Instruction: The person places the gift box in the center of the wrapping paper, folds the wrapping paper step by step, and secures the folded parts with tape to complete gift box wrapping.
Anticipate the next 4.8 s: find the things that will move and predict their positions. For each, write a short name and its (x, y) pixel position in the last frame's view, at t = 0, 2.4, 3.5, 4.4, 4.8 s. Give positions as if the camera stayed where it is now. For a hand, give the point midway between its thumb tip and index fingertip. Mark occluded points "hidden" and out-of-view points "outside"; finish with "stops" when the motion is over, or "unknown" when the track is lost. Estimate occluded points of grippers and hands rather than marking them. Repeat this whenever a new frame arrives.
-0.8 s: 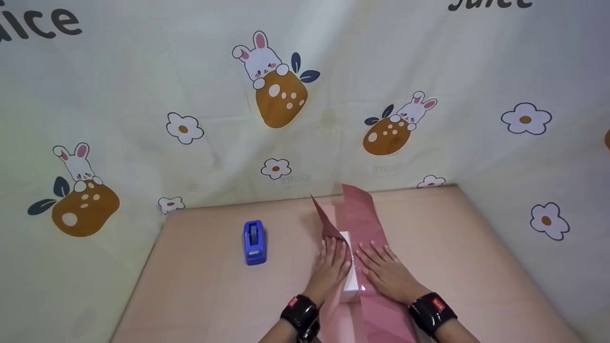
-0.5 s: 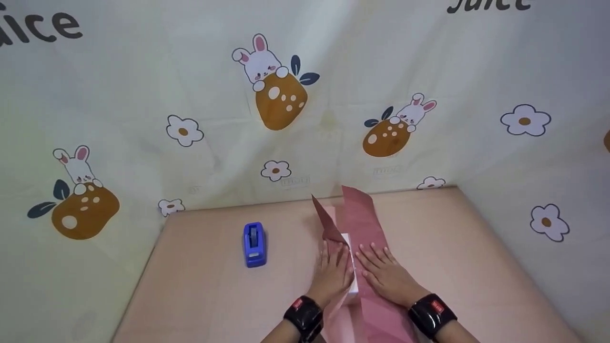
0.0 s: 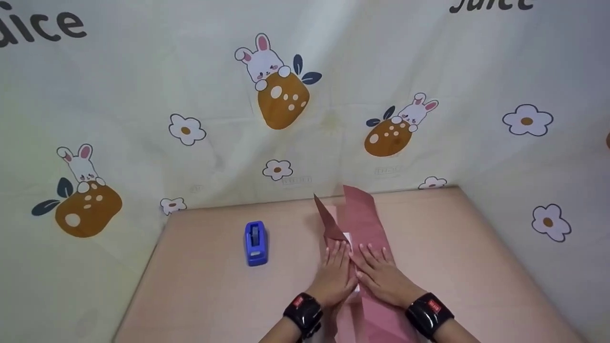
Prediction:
left hand: (350, 263) (341, 309) (335, 212) (320, 201) (316, 201)

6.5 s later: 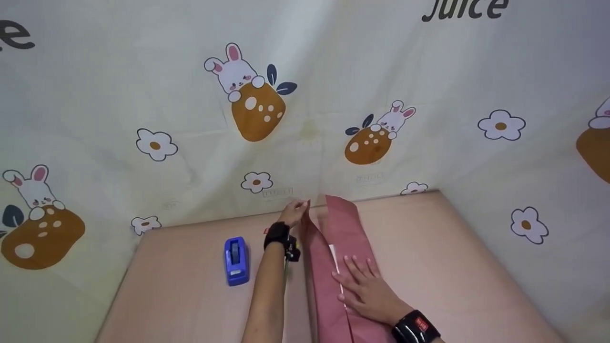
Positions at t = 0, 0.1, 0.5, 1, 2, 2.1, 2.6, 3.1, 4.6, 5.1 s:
left hand: (303, 206) (307, 209) (324, 205) (315, 230) (330, 285) (331, 284) (326, 283) (326, 282) (231, 277) (231, 288)
right hand: (332, 287) (333, 287) (333, 287) (334, 287) (340, 283) (340, 284) (334, 296) (331, 301) stops

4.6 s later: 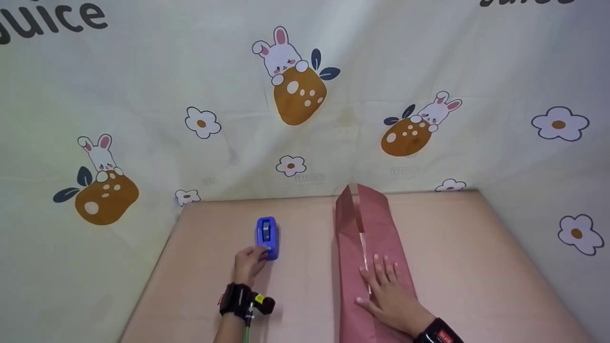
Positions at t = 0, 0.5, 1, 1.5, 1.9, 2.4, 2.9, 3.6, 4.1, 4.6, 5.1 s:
piece of clear tape: (267, 248) (266, 252) (265, 254) (267, 261) (266, 263) (312, 266) (365, 257) (370, 268) (370, 257) (372, 262) (387, 264)
left hand: (261, 253) (261, 263) (259, 267) (263, 269) (262, 269) (310, 269) (365, 261) (364, 258) (367, 262) (369, 267) (369, 267)
right hand: (356, 286) (355, 286) (356, 286) (356, 286) (356, 286) (356, 285) (358, 284) (369, 281) (376, 255) (374, 269) (387, 270)

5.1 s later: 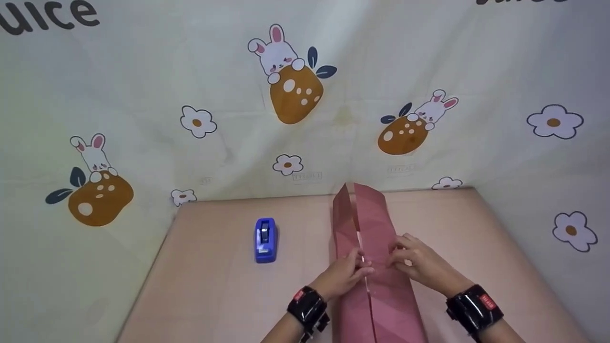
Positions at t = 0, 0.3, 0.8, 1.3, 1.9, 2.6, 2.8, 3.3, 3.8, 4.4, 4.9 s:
piece of clear tape: (384, 263) (393, 260) (374, 260) (371, 257) (367, 259) (365, 257) stops
left hand: (367, 266) (370, 273) (373, 281) (373, 282) (372, 281) (370, 282) (370, 282) (369, 282) (368, 279) (365, 282) (361, 282)
right hand: (385, 269) (390, 263) (373, 260) (371, 263) (370, 265) (369, 263) (365, 264) (362, 265) stops

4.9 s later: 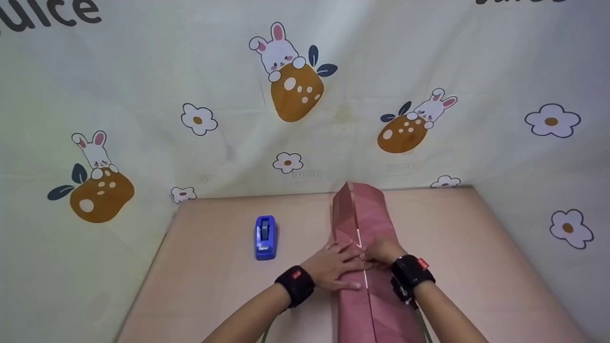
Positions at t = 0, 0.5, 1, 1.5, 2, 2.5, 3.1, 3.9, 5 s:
left hand: (361, 279) (359, 279) (361, 279) (359, 272) (357, 267) (336, 279) (340, 297) (343, 297) (340, 311)
right hand: (360, 261) (365, 262) (369, 262) (373, 264) (371, 264) (409, 283) (402, 298) (399, 297) (397, 312)

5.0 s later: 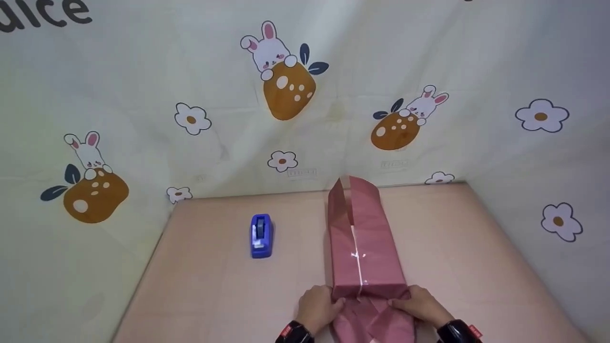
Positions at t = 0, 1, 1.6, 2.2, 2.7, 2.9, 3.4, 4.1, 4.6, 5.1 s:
left hand: (335, 307) (337, 309) (342, 314) (346, 319) (343, 317) (344, 314) (351, 303) (348, 314) (355, 308) (357, 301)
right hand: (392, 307) (393, 308) (394, 309) (386, 308) (388, 316) (387, 316) (376, 311) (380, 316) (376, 303) (371, 306)

